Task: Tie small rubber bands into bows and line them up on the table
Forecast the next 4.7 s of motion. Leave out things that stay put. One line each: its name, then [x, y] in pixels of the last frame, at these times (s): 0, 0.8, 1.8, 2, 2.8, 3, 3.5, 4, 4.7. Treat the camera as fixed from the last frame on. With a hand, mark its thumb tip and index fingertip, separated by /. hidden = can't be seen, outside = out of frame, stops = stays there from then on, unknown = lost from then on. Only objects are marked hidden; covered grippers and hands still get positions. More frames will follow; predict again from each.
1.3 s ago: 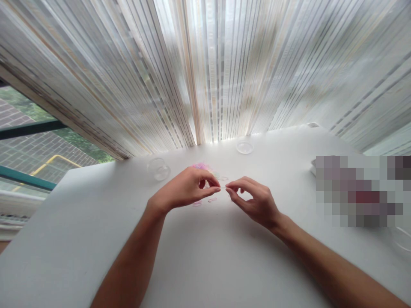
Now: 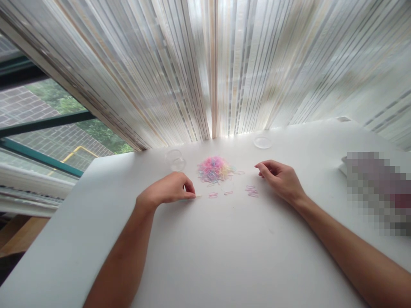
left hand: [194, 197]/[193, 199] [196, 198]/[195, 194] [198, 195]/[200, 197] [202, 181]/[204, 184] [212, 162]/[215, 162] [210, 160]/[212, 161] [209, 162]/[207, 164] stops

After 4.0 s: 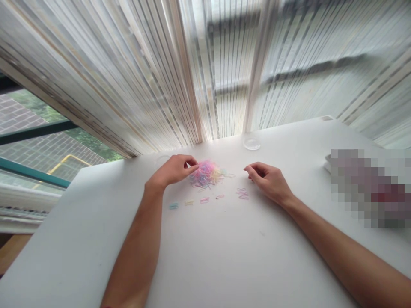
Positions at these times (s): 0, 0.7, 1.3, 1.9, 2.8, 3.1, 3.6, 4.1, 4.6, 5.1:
purple rubber band: hidden [198, 168] [221, 177] [231, 186] [232, 186] [231, 185] [232, 186] stops
left hand: [199, 168]/[197, 169] [198, 169]/[197, 170] [222, 179]/[220, 181] [231, 190]/[230, 190] [230, 187]/[227, 191] [230, 187]/[228, 191] [230, 190]/[228, 193] stops
right hand: [245, 168]/[245, 174] [245, 168]/[245, 173] [245, 176]/[241, 174] [236, 189]/[235, 191] [239, 187]/[238, 191] [237, 190]/[235, 187] [241, 186]/[237, 190] [239, 189]/[234, 192] stops

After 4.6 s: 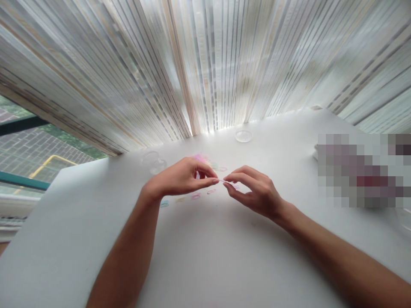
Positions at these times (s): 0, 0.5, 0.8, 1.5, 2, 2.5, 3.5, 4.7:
purple rubber band: [222, 181] [221, 182] [221, 183] [209, 185] [187, 201] [188, 211] [204, 206] [233, 189]
left hand: [220, 183]/[218, 188] [219, 185]/[217, 188] [216, 186]/[216, 188] [205, 186]/[204, 188] [181, 204]/[183, 203] [184, 211]/[186, 212] [197, 209]/[201, 206] [192, 205]/[195, 203]
right hand: [228, 183]/[225, 185] [228, 184]/[225, 186] [228, 184]/[226, 186] [239, 167]/[235, 170] [240, 158]/[239, 161] [238, 159]/[238, 163] [218, 204]/[215, 200] [240, 188]/[238, 190]

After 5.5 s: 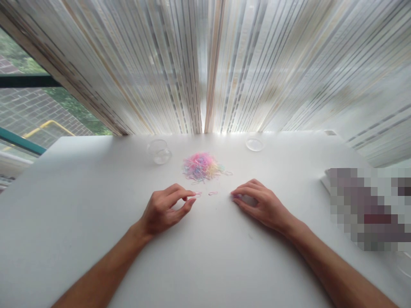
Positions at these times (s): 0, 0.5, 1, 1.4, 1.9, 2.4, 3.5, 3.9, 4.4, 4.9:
left hand: [191, 198]/[195, 197] [188, 197]/[192, 197] [189, 197]/[192, 198] [189, 197]/[192, 198] [190, 198]/[193, 198] [167, 179]/[171, 183] [186, 150]/[189, 150] [190, 155]/[192, 157] [202, 165]/[208, 160] [205, 163]/[206, 163]
right hand: [237, 200]/[231, 198] [238, 200]/[232, 194] [239, 199]/[235, 196] [240, 196]/[238, 197] [238, 197]/[235, 191] [236, 199]/[231, 194] [263, 177]/[253, 174] [265, 179]/[256, 177] [263, 177]/[253, 169] [257, 173]/[249, 177]

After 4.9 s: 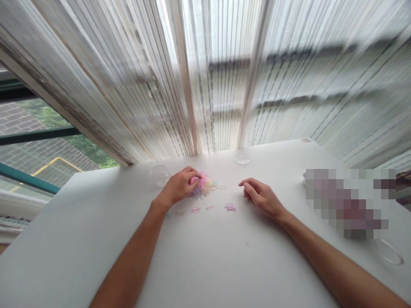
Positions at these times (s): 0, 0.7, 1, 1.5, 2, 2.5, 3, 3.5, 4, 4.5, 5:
pink rubber band: [200, 178] [200, 174] [206, 210] [205, 231] [206, 231] [205, 230] [195, 212] stops
left hand: [200, 181]/[202, 180] [199, 174]/[199, 173] [204, 213]/[203, 213] [201, 231]/[200, 231] [201, 235]/[203, 234] [197, 232]/[201, 232] [189, 213]/[193, 210] [190, 213]/[192, 208] [197, 212]/[198, 209] stops
right hand: [243, 184]/[239, 189] [241, 186]/[239, 191] [234, 201]/[232, 203] [208, 233]/[207, 236] [212, 232]/[208, 235] [213, 231]/[210, 233] [213, 230]/[208, 232] [213, 230]/[208, 233] [212, 229]/[208, 232] [220, 218]/[215, 220] [243, 182]/[241, 183]

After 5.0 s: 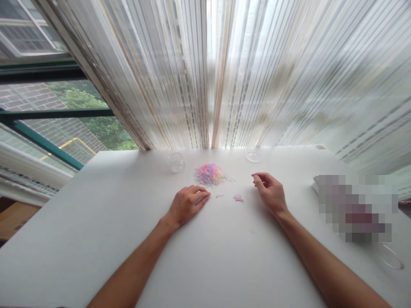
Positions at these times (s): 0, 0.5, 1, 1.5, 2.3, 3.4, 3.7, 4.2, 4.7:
pale pink rubber band: hidden hidden hidden hidden hidden hidden [205, 172] [221, 178] [236, 195]
left hand: [207, 198]/[210, 196] [206, 198]/[209, 198] [202, 186]/[206, 185] [203, 173]/[206, 173] [197, 172]/[200, 173] [202, 169]/[202, 170] [205, 172]/[205, 173] [222, 178]/[219, 182] [236, 196]/[236, 198]
right hand: [254, 176]/[252, 178] [252, 177]/[249, 179] [251, 178]/[249, 180] [251, 178]/[248, 181] [250, 179]/[247, 182] [250, 179]/[247, 182] [249, 179]/[247, 182] [248, 183]/[245, 185] [239, 196]/[237, 198]

